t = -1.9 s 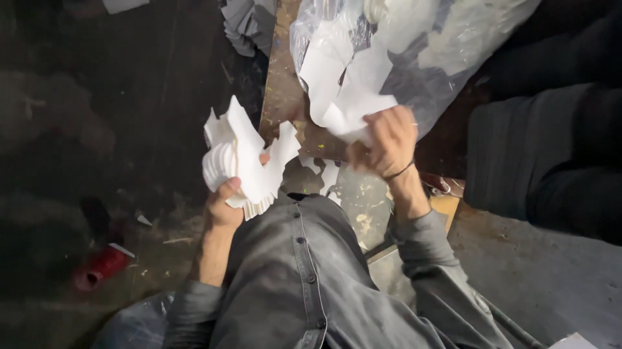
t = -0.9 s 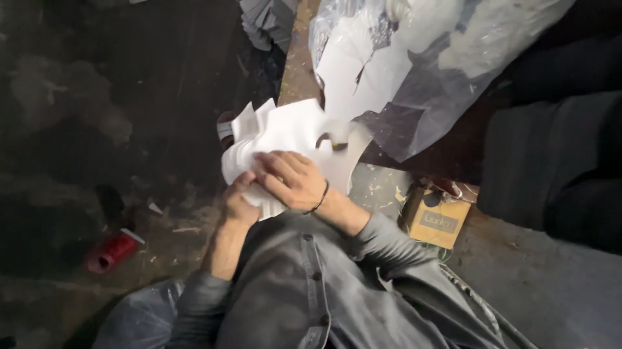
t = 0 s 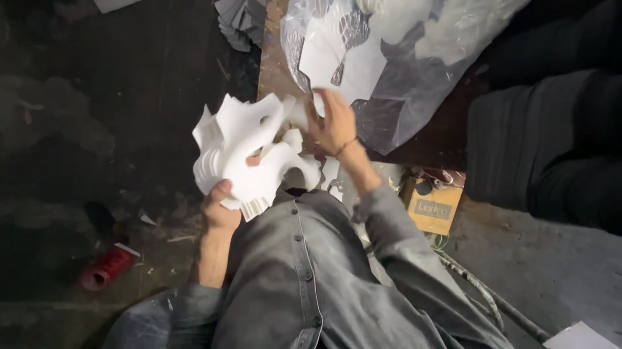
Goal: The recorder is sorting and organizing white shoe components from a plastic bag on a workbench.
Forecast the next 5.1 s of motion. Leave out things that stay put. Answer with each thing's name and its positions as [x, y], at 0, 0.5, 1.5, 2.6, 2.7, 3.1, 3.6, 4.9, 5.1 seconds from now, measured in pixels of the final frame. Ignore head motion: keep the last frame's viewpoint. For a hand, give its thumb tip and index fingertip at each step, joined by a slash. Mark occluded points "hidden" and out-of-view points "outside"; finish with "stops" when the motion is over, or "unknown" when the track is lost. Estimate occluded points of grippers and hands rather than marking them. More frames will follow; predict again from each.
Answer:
neat stack of white shoe cutouts: [238, 155] [238, 157] [263, 157] [294, 150] [293, 143] [317, 150] [400, 149] [453, 164] [453, 164]
clear plastic bag of shoe cutouts: [403, 53] [403, 53] [403, 53] [403, 53] [403, 53] [403, 53] [403, 53] outside outside
left hand: [226, 188]/[232, 158] [231, 184]/[238, 158] [250, 207]/[248, 150] [287, 113]/[289, 82] [288, 114]/[294, 86] [319, 114]/[332, 90] [423, 126]/[406, 115] [293, 21]/outside [273, 19]/outside
right hand: [307, 102]/[313, 93] [340, 120]/[337, 112] [267, 185]/[260, 167] [338, 146]/[371, 110] [320, 145]/[340, 127] [347, 168]/[360, 155] [443, 159]/[442, 156] outside outside

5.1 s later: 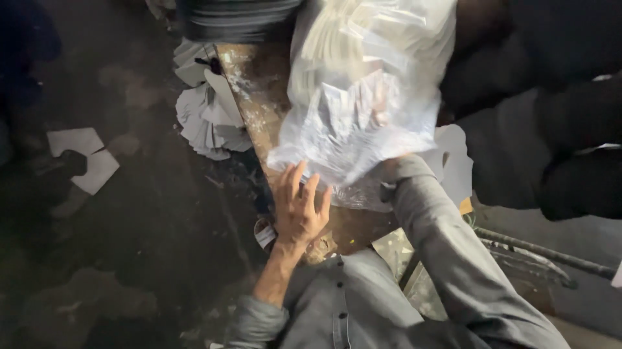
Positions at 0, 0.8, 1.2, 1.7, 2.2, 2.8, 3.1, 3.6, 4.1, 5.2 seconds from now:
uneven stack of white shoe cutouts: [345, 63] [342, 199] [525, 230] [376, 187] [408, 168] [379, 196] [389, 212] [377, 249] stops
clear plastic bag of shoe cutouts: [364, 87] [389, 117] [368, 155] [444, 174] stops
left hand: [328, 190]/[316, 175] [311, 149]/[314, 135] [282, 187]/[311, 178] [344, 242]/[331, 216] [334, 150]/[337, 135] [370, 229]/[336, 209] [373, 212]/[349, 186] [356, 315]/[323, 314] outside outside
right hand: [335, 102]/[349, 74] [368, 237]/[372, 201] [530, 269]/[543, 248] [416, 205]/[417, 167] [427, 242]/[424, 182] [432, 183]/[434, 174] [408, 227]/[421, 206] [412, 303]/[393, 296] outside [387, 321]/[379, 310]

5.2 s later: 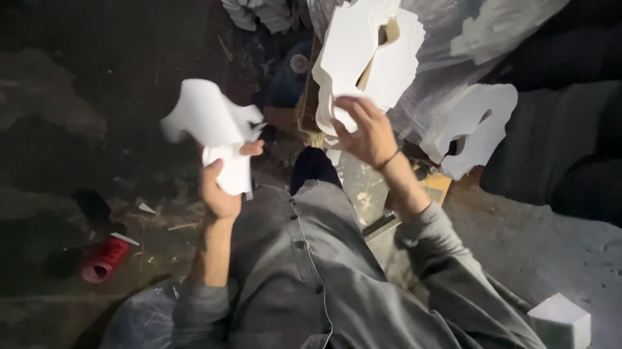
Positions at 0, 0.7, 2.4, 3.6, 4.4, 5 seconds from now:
small bunch of white shoe cutouts: [219, 136] [219, 181] [177, 186] [211, 174] [190, 169] [190, 166]
left hand: [222, 162]/[241, 135] [218, 183]/[184, 152] [172, 197]/[137, 165] [236, 198]/[193, 142] [167, 202]/[134, 158] [188, 197]/[163, 157]
right hand: [335, 124]/[334, 104] [315, 136]/[307, 114] [478, 225]/[469, 223] [300, 129]/[294, 115] [304, 137]/[301, 109] [270, 140]/[265, 124]

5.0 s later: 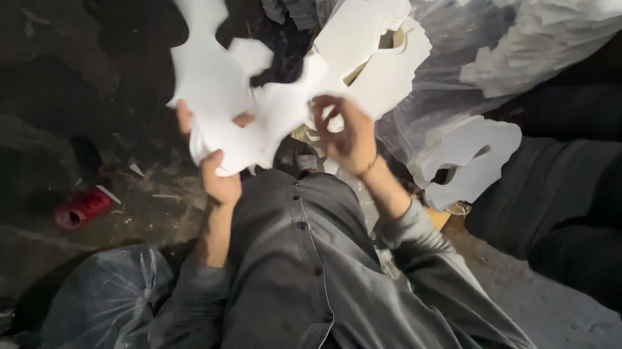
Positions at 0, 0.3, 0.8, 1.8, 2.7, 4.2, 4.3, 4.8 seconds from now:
small bunch of white shoe cutouts: [228, 126] [213, 134] [256, 140] [224, 135] [228, 140] [241, 137] [232, 139] [231, 141]
left hand: [221, 155]/[202, 111] [194, 157]/[165, 102] [258, 157]/[232, 94] [215, 151]/[193, 99] [218, 158]/[192, 103] [231, 165]/[218, 107] [222, 163]/[204, 104] [233, 162]/[202, 100]
right hand: [313, 119]/[313, 102] [340, 100]/[335, 90] [326, 162]/[321, 131] [329, 119]/[328, 98] [283, 174]/[275, 143] [318, 118]/[323, 94] [329, 115]/[330, 100] [350, 94]/[346, 89]

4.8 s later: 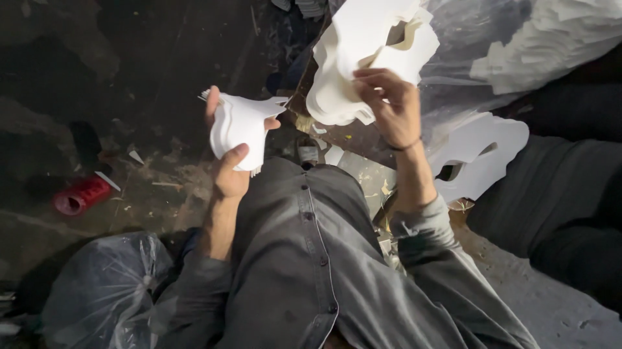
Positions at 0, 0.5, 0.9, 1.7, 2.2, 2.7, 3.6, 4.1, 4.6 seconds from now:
small bunch of white shoe cutouts: [241, 129] [263, 121] [222, 121] [226, 131] [247, 126] [241, 130] [263, 115] [248, 111] [258, 103]
left hand: [243, 150]/[213, 86] [259, 144]/[231, 93] [224, 144]/[192, 90] [229, 141]/[190, 98] [238, 147]/[229, 99] [219, 146]/[205, 93] [243, 133]/[229, 78] [237, 126]/[220, 75] [241, 127]/[234, 93]
right hand: [363, 86]/[358, 81] [301, 148]/[292, 130] [422, 90]/[414, 80] [405, 102]/[399, 92] [329, 108]/[333, 86] [358, 88]/[358, 76] [358, 118]/[367, 92] [424, 87]/[425, 73] [283, 137]/[270, 111]

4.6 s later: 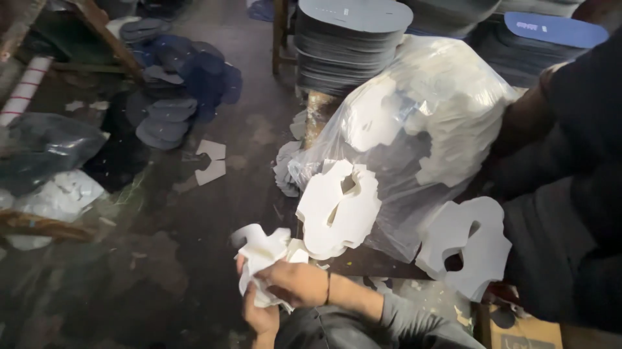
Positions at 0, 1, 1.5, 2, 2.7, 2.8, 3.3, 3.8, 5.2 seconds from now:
small bunch of white shoe cutouts: [264, 264] [265, 269] [265, 293] [270, 269] [253, 286] [255, 285] [259, 279] [263, 284] [265, 273]
left hand: [254, 287]/[246, 263] [249, 286]/[239, 256] [245, 310]/[234, 275] [266, 291]/[244, 251] [234, 302]/[219, 274] [237, 300]/[223, 271] [245, 292]/[230, 264] [251, 296]/[234, 268] [250, 296]/[235, 265]
right hand: [283, 284]/[267, 267] [378, 181]/[374, 179] [312, 262]/[304, 238] [313, 270]/[304, 253] [315, 244]/[313, 229] [315, 249]/[313, 234] [315, 242]/[310, 230] [355, 195]/[349, 193] [292, 258]/[287, 245]

